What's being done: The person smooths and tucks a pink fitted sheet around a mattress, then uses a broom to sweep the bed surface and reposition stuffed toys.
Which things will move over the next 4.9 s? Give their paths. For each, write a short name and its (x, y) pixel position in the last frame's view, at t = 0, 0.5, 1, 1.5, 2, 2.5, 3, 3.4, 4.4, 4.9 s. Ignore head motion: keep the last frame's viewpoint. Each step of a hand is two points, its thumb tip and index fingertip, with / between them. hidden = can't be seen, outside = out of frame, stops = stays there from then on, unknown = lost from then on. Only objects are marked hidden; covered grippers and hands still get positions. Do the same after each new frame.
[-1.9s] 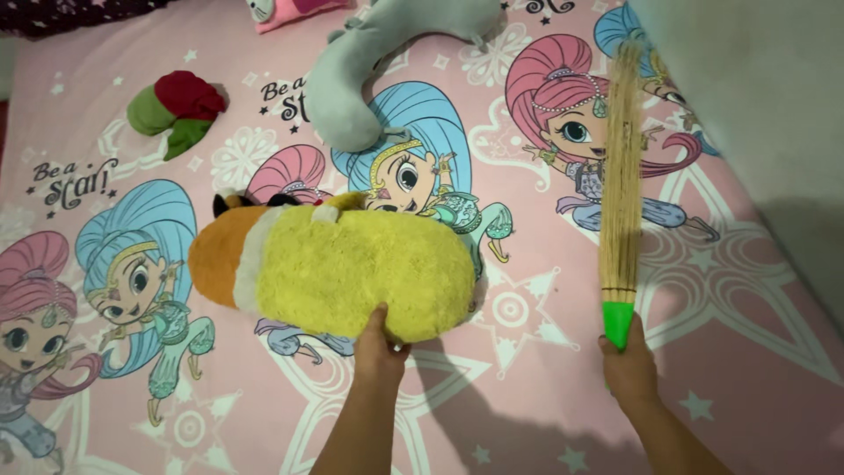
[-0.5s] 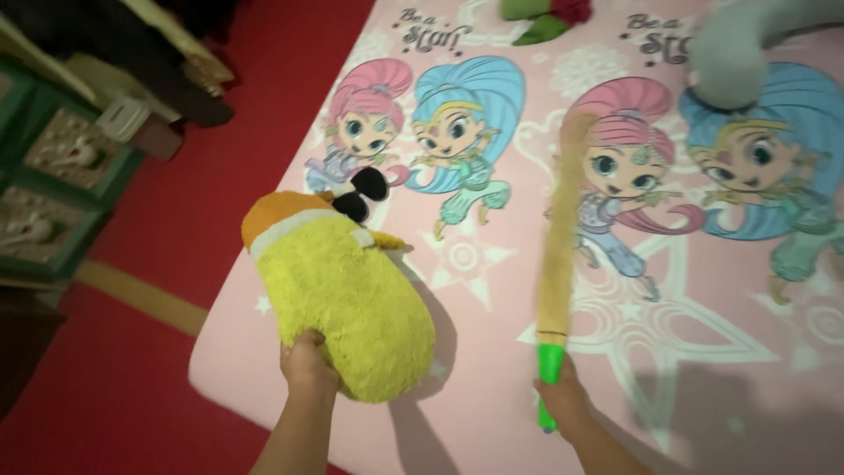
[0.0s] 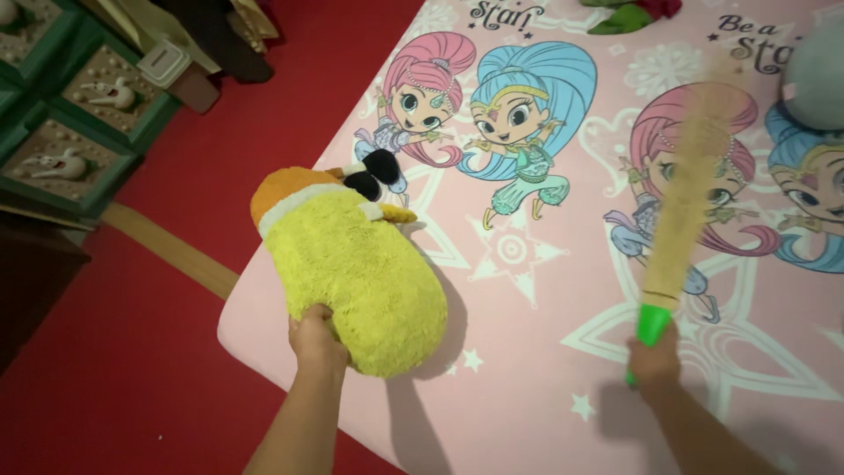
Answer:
straw hand broom with green handle: (678, 224) (551, 249) (598, 205) (366, 307) (468, 262) (655, 262) outside (747, 375) (739, 459) (461, 320)
long yellow and orange plush toy: (351, 270) (356, 285) (266, 348) (211, 392) (210, 393) (272, 365) (310, 369) (338, 383) (328, 390) (286, 419)
left hand: (326, 311)/(309, 293) (324, 327)/(306, 311) (238, 380)/(220, 364) (178, 423)/(163, 413) (181, 422)/(161, 402) (252, 371)/(235, 350) (323, 380)/(303, 361) (357, 428)/(357, 414) (351, 400)/(340, 379) (296, 426)/(288, 412)
right hand: (634, 342)/(666, 316) (557, 359)/(581, 321) (581, 320)/(612, 288) (469, 375)/(451, 333) (518, 361)/(523, 319) (631, 403)/(657, 381) outside outside outside (483, 446)/(492, 414)

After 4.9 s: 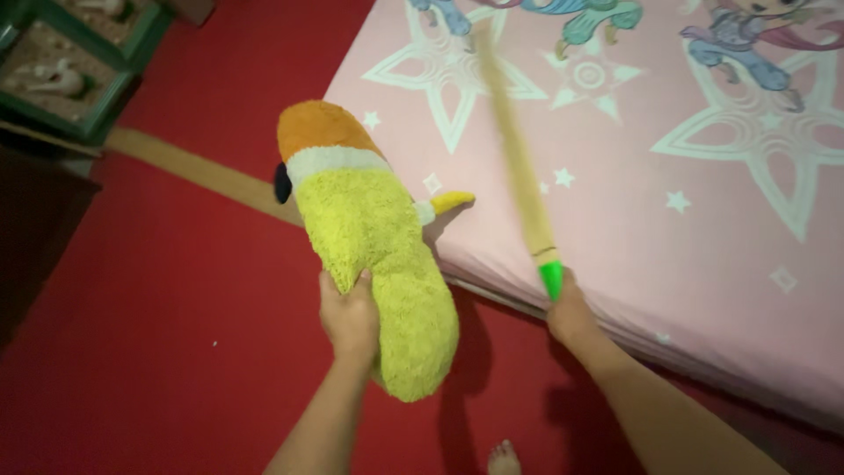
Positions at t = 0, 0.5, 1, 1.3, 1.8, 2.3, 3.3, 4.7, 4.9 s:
straw hand broom with green handle: (520, 172) (599, 168) (594, 221) (404, 303) outside outside hidden hidden hidden
long yellow and orange plush toy: (365, 245) (271, 297) (295, 308) (280, 289) (428, 200) (553, 180) (651, 198) stops
left hand: (365, 272)/(349, 262) (276, 324)/(223, 321) (273, 338)/(250, 335) (266, 338)/(210, 326) (480, 219)/(397, 204) outside/(788, 192) unknown
right hand: (554, 300)/(560, 268) (586, 295)/(614, 264) (568, 348)/(587, 323) (519, 369)/(495, 325) outside outside unknown

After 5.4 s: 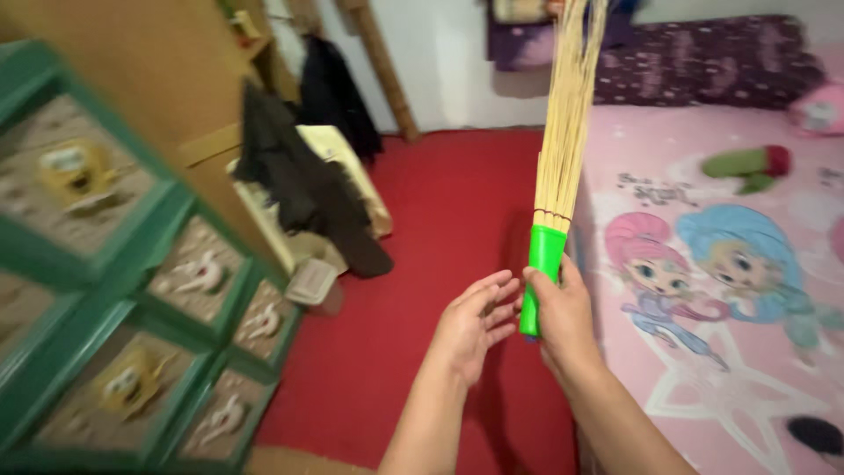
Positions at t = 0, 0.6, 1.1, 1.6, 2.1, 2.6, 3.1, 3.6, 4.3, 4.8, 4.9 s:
straw hand broom with green handle: (559, 161) (649, 69) (711, 5) (842, 65) outside outside (836, 346) (784, 307) outside outside outside
red and green plush rose: (748, 166) (748, 166) (748, 166) (748, 166) (748, 166) (748, 166) (748, 166) (770, 162) (818, 156) outside outside
left hand: (492, 287)/(508, 273) (544, 162)/(565, 162) (593, 93)/(613, 99) (665, 106)/(685, 125) (709, 154)/(715, 174) (707, 193)/(707, 203) (719, 188)/(733, 183) (740, 182)/(754, 178) (821, 169)/(842, 167) outside outside
right hand: (529, 268)/(536, 252) (586, 153)/(597, 146) (625, 89)/(643, 87) (717, 120)/(726, 132) (784, 226)/(786, 242) (794, 328)/(816, 358) (724, 323)/(740, 347) (728, 319)/(747, 343) outside outside (843, 304)/outside

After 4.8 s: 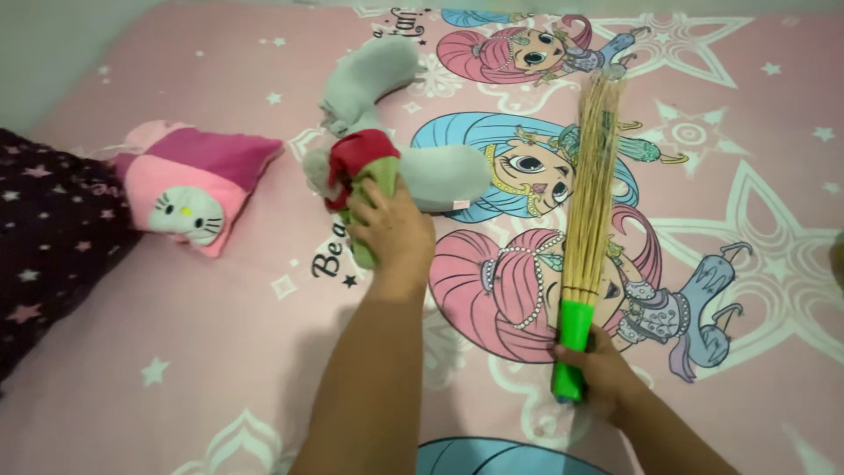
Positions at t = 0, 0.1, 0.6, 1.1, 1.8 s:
straw hand broom with green handle: (587, 237) (581, 238) (593, 241) (668, 274) hidden
red and green plush rose: (363, 187) (376, 192) (380, 205) (377, 324) hidden
grey U-shaped neck pillow: (367, 121) (367, 121) (391, 129) (405, 178) hidden
left hand: (418, 214)/(398, 171) (428, 215)/(419, 170) (436, 235)/(428, 218) (460, 370)/(444, 337) unknown
right hand: (556, 350)/(564, 332) (551, 351)/(560, 333) (553, 358)/(572, 333) outside/(690, 414) unknown

